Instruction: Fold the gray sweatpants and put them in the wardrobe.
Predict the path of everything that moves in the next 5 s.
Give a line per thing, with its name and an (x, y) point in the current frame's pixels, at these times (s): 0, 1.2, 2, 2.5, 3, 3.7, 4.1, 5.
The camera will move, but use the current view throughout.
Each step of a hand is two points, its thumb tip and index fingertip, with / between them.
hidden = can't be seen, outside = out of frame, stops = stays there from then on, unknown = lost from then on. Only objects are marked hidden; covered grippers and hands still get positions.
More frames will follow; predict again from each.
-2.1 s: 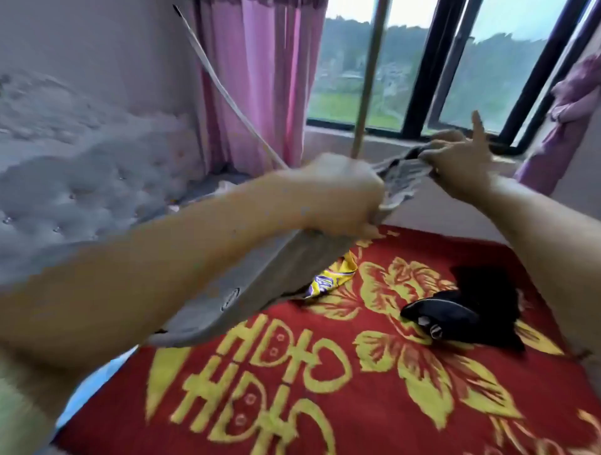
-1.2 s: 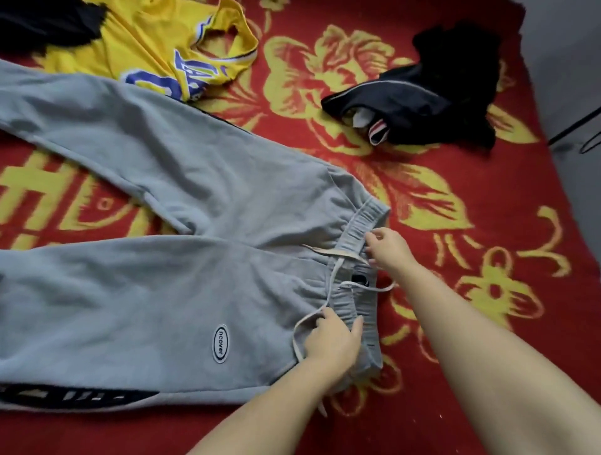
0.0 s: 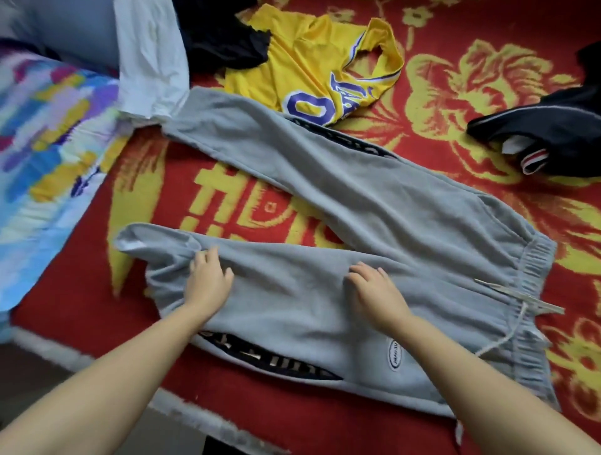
gray sweatpants: (347, 267) (262, 256) (274, 229) (280, 234) (253, 273) (281, 281) (298, 294) (282, 292)
left hand: (226, 269)/(213, 250) (107, 202)/(101, 201) (161, 183)/(168, 173) (173, 136)/(181, 133) (89, 280)/(110, 270) (384, 332)/(408, 304) (405, 388)/(412, 365) (349, 294)/(380, 303)
right hand: (357, 286)/(345, 272) (248, 230)/(256, 220) (277, 202)/(277, 201) (351, 165)/(359, 157) (273, 338)/(260, 317) (504, 333)/(492, 316) (525, 358)/(549, 346) (414, 275)/(414, 274)

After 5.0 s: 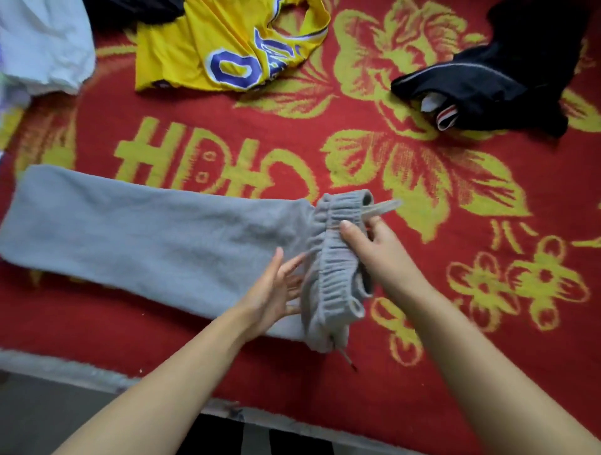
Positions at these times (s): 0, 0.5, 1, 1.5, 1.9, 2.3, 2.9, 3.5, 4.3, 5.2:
gray sweatpants: (216, 253) (179, 244) (121, 220) (118, 224) outside outside outside (24, 233) (54, 229) outside
left hand: (285, 249)/(317, 255) (233, 251)/(221, 216) (144, 247)/(165, 256) (115, 232)/(107, 213) unknown
right hand: (338, 222)/(340, 222) (310, 272)/(326, 272) (98, 187)/(123, 173) (166, 229)/(182, 233) outside outside (23, 165)/(58, 166) (60, 175)/(77, 172) (50, 193)/(38, 177) (49, 208)/(31, 207)

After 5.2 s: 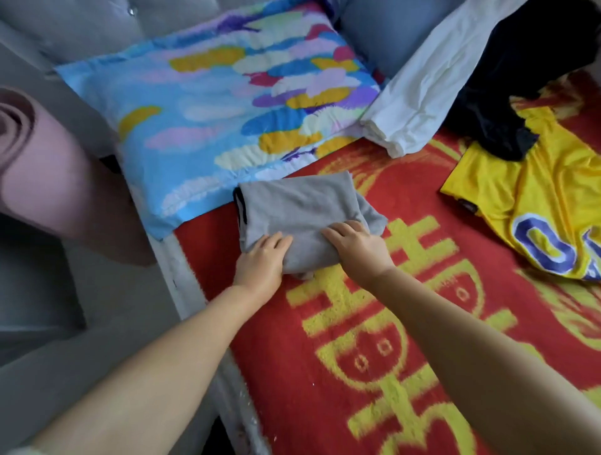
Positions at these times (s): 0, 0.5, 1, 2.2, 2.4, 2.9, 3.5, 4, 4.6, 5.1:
gray sweatpants: (302, 216) (121, 261) outside outside outside outside outside outside outside outside
left hand: (276, 259)/(288, 232) (34, 303)/(53, 236) unknown
right hand: (340, 244)/(326, 228) (150, 261)/(123, 224) unknown

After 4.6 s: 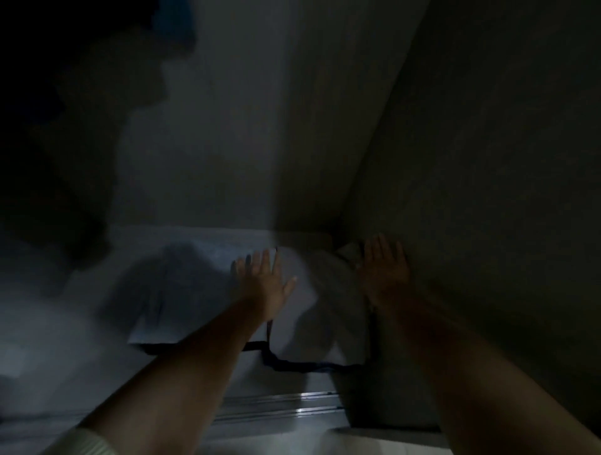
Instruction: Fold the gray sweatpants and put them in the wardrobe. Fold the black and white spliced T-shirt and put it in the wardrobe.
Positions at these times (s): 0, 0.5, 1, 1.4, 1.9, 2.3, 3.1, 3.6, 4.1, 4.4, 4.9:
left hand: (291, 274)/(274, 250) (312, 43)/(295, 68) unknown
right hand: (359, 260)/(369, 240) (421, 45)/(420, 80) unknown

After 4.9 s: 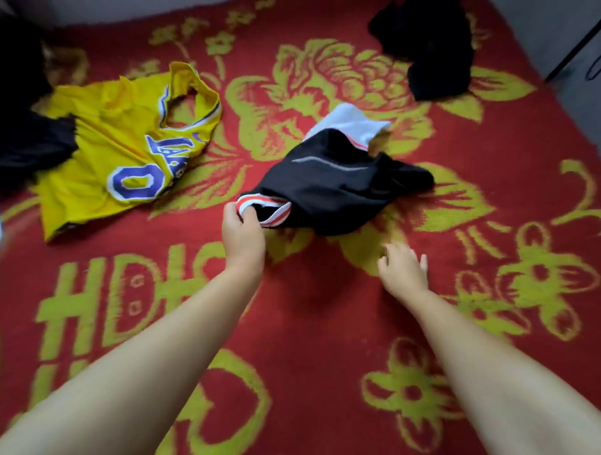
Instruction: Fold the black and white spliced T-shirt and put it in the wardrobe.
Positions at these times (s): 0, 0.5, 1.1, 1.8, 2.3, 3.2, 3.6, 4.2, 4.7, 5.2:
black and white T-shirt with red trim: (333, 178) (73, 445) hidden hidden hidden hidden hidden hidden hidden outside

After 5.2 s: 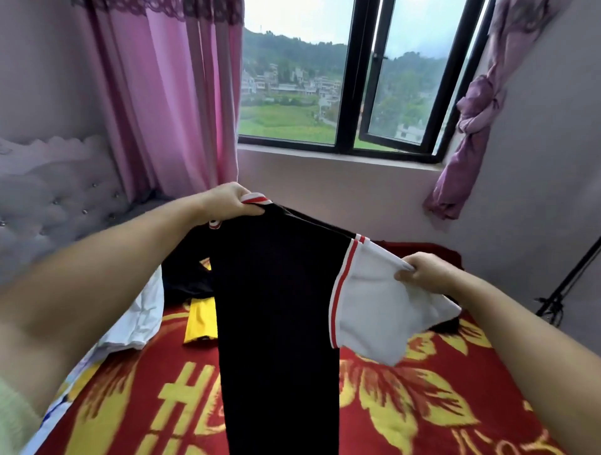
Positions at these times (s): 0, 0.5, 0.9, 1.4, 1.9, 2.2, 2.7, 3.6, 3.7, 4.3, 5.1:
black and white T-shirt with red trim: (296, 319) (314, 284) (288, 427) (287, 436) (284, 430) (283, 432) (280, 446) (284, 418) (282, 430) (277, 438) (280, 437)
left hand: (266, 211)/(259, 217) (269, 248)/(269, 247) outside outside outside outside outside outside outside (255, 395)/(256, 379) outside/(266, 454)
right hand: (397, 276)/(399, 282) (420, 287)/(411, 281) outside outside outside outside outside outside outside (304, 395)/(300, 378) outside/(297, 441)

